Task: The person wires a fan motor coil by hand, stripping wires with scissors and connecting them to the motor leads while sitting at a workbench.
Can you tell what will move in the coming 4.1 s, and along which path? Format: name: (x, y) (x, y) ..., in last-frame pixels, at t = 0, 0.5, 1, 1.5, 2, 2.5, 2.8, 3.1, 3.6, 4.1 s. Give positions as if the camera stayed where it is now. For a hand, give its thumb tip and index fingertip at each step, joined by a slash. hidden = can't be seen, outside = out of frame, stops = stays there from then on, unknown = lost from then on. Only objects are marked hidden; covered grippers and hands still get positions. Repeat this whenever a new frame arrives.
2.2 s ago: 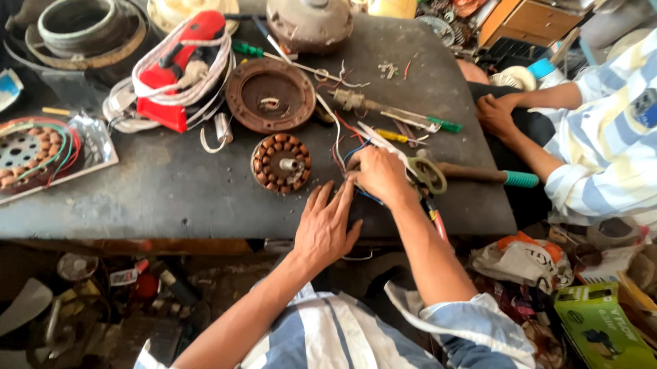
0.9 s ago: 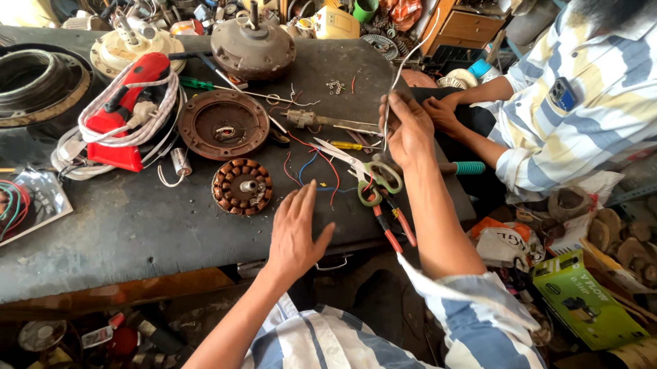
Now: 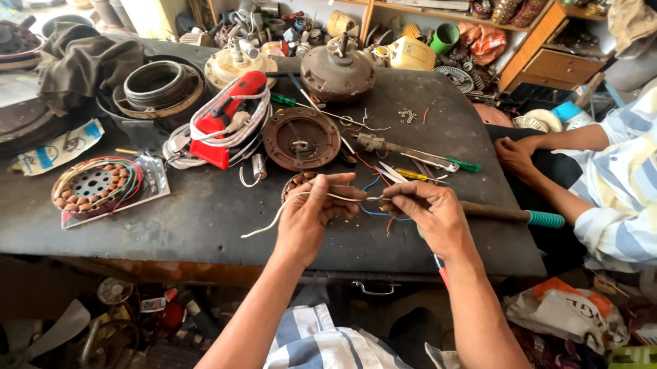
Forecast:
white insulated wire: (311, 194) (298, 194) (299, 198) (292, 203) (283, 224) (290, 243) (300, 246) (297, 246) (288, 253) (335, 250)
thin dark wire: hidden (280, 176) (274, 178) (269, 187) (262, 205) (268, 214) (271, 218) (270, 219) (265, 227) (279, 250)
left hand: (320, 176)/(349, 175) (292, 175)/(326, 176) (287, 180)/(321, 181) (279, 184)/(314, 185) (272, 206)/(303, 208) (285, 227)/(307, 230) (289, 231)/(306, 233) (288, 231)/(304, 232) (260, 247)/(235, 225) (341, 248)/(344, 239)
right hand: (396, 199)/(389, 193) (388, 196)/(388, 187) (381, 197)/(388, 192) (377, 204)/(382, 190) (346, 237)/(345, 228) (352, 237)/(351, 230) (357, 230)/(356, 221) (345, 244)/(344, 224) (349, 243)/(347, 237) (372, 227)/(371, 220)

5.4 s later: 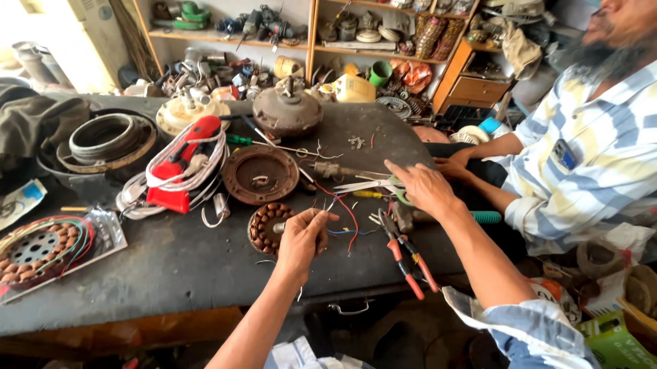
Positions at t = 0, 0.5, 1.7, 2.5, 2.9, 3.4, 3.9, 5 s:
white insulated wire: (310, 244) (335, 226) (346, 232) (323, 273) (302, 302) (269, 272) (270, 259) (268, 257)
green-handled scissors: (384, 184) (405, 223) (398, 242) (390, 231) (386, 227) stops
thin dark wire: (269, 262) (290, 260) hidden hidden hidden (296, 287) hidden hidden
left hand: (325, 213)/(336, 220) (348, 200)/(357, 207) (357, 203)/(363, 215) (339, 248)/(351, 257) (322, 293)/(327, 301) (283, 265)/(279, 252) (275, 259)/(263, 221) (275, 256)/(257, 222)
right hand: (411, 189)/(389, 159) (411, 253)/(398, 227) (403, 273)/(388, 240) (402, 246)/(394, 218) (330, 285)/(326, 270) (295, 259)/(297, 252) (294, 246)/(296, 238) (290, 249)/(288, 242)

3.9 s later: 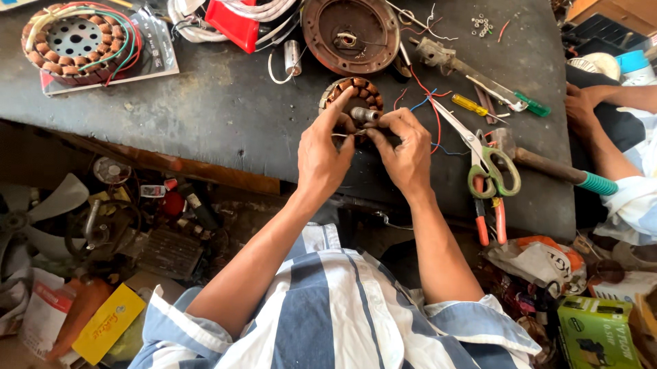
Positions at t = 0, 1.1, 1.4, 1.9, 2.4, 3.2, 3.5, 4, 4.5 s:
left hand: (345, 139)/(348, 88) (345, 135)/(342, 87) (345, 137)/(341, 89) (346, 139)/(338, 92) (344, 137)/(334, 90) stops
right hand: (369, 132)/(375, 123) (365, 134)/(368, 127) (365, 134)/(369, 130) (366, 129)/(371, 127) (376, 127)/(374, 129) (363, 137)/(369, 129) (364, 136)/(368, 129) (371, 129)/(367, 139) (366, 135)/(372, 129)

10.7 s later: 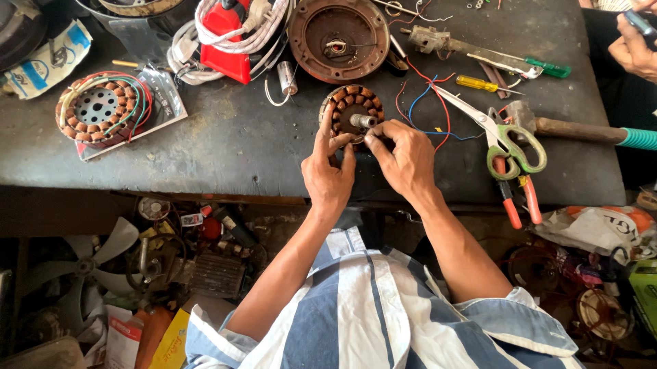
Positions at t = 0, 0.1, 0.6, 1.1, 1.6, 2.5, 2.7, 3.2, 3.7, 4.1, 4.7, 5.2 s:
white insulated wire: (343, 146) (343, 146) (344, 147) (361, 163) (365, 209) (414, 243) (441, 256) (473, 269) (433, 241) (392, 223) (374, 216) (380, 207)
copper-wound stator with steel shaft: (351, 115) (351, 115) (351, 115) (359, 119) (364, 125) stops
thin dark wire: hidden hidden hidden hidden (366, 207) (404, 221) (411, 243) (420, 212) (437, 232) (551, 194) (446, 191) (430, 201)
left hand: (348, 148)/(325, 105) (348, 148)/(324, 106) (348, 149)/(323, 106) (352, 147)/(325, 106) (338, 159)/(307, 119) (387, 195)/(367, 148) (417, 214)/(407, 167) (432, 232)/(428, 181) (417, 233)/(415, 189) (400, 235)/(404, 211) (380, 244)/(362, 238) (375, 188)/(365, 159)
right hand: (369, 136)/(374, 135) (372, 135)/(375, 134) (369, 142)/(369, 136) (370, 142)/(374, 132) (375, 147)/(378, 139) (373, 156)/(374, 150) (377, 155)/(376, 149) (419, 183)/(417, 171) (442, 232)/(442, 220) (546, 201)/(550, 193) (452, 189)/(452, 183) (438, 200)/(438, 191)

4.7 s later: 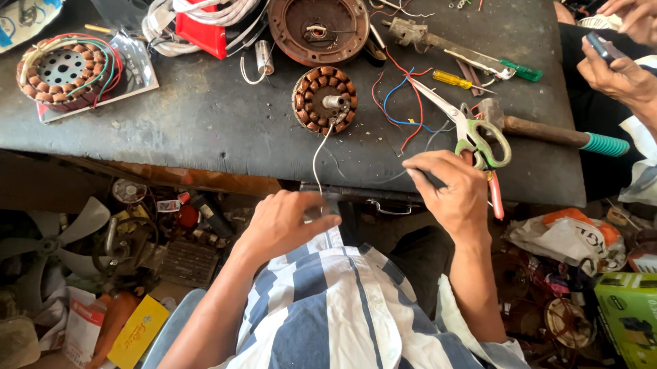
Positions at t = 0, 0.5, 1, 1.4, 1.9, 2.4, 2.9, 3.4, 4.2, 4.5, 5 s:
white insulated wire: (317, 179) (321, 168) (317, 151) (317, 151) (317, 151) (317, 151) (317, 151) (317, 151) hidden hidden hidden
thin dark wire: (404, 171) (388, 182) (362, 162) (358, 169) (357, 148) (353, 114) (344, 120) (341, 120) hidden hidden hidden
left hand: (337, 223)/(321, 219) (334, 165)/(328, 137) (348, 175)/(361, 172) (355, 175)/(349, 178) (351, 158)/(345, 159) (352, 145)/(355, 127) (347, 150)/(351, 141) (343, 148)/(347, 141) (355, 162)/(349, 153) stops
right hand: (411, 170)/(410, 162) (397, 181)/(397, 171) (378, 159)/(372, 140) (363, 167)/(364, 157) (365, 142)/(368, 131) (358, 102)/(360, 91) (362, 97)/(362, 88) (356, 102)/(357, 92) (354, 108)/(356, 88) (355, 110)/(356, 92) (359, 110)/(362, 86)

